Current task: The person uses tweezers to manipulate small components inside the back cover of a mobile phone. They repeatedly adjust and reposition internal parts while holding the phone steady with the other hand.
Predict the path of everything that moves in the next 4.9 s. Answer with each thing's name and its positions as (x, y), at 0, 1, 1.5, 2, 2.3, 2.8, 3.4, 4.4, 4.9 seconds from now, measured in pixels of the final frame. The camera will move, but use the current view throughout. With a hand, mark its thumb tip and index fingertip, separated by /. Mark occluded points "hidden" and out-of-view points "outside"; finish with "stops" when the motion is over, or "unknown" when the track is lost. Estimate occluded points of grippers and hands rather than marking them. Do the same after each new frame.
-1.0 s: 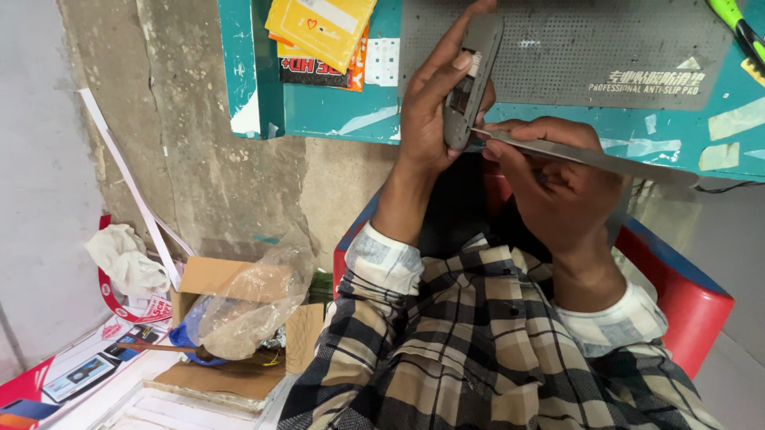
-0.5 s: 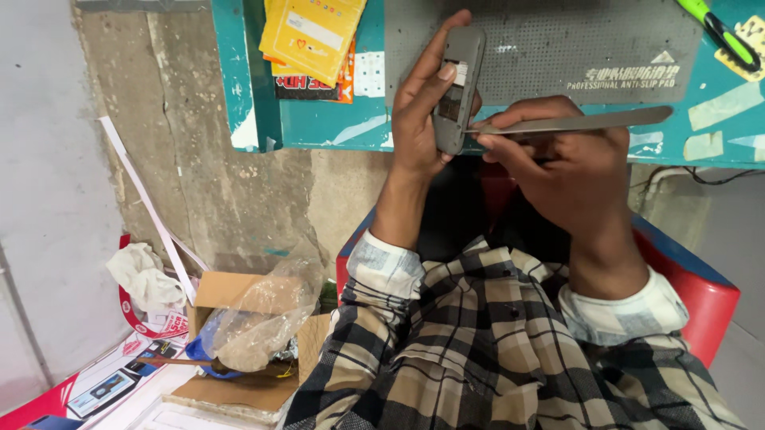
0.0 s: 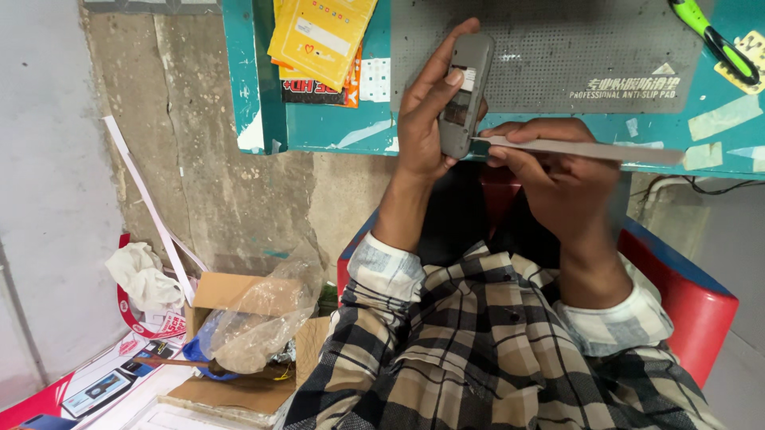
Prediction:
grey mobile phone: (465, 96) (474, 88) (475, 92) (479, 94) (476, 89) (475, 91) (460, 93) (458, 110) (463, 117)
long metal tweezers: (577, 149) (628, 106) (662, 95) (651, 94) (639, 95) (644, 154) (609, 158) (591, 174) (634, 128)
left hand: (455, 76)/(467, 31) (470, 62)/(480, 12) (467, 66)/(483, 15) (471, 68)/(487, 17) (467, 67)/(484, 16) (463, 65)/(474, 14) (481, 105)/(449, 78) (483, 114)/(449, 96) (489, 118)/(459, 103)
right hand: (503, 144)/(516, 136) (545, 122)/(589, 98) (571, 108)/(624, 83) (560, 115)/(600, 89) (558, 116)/(572, 101) (574, 129)/(568, 114) (535, 131)/(564, 111) (519, 132)/(545, 127) (544, 115)/(561, 108)

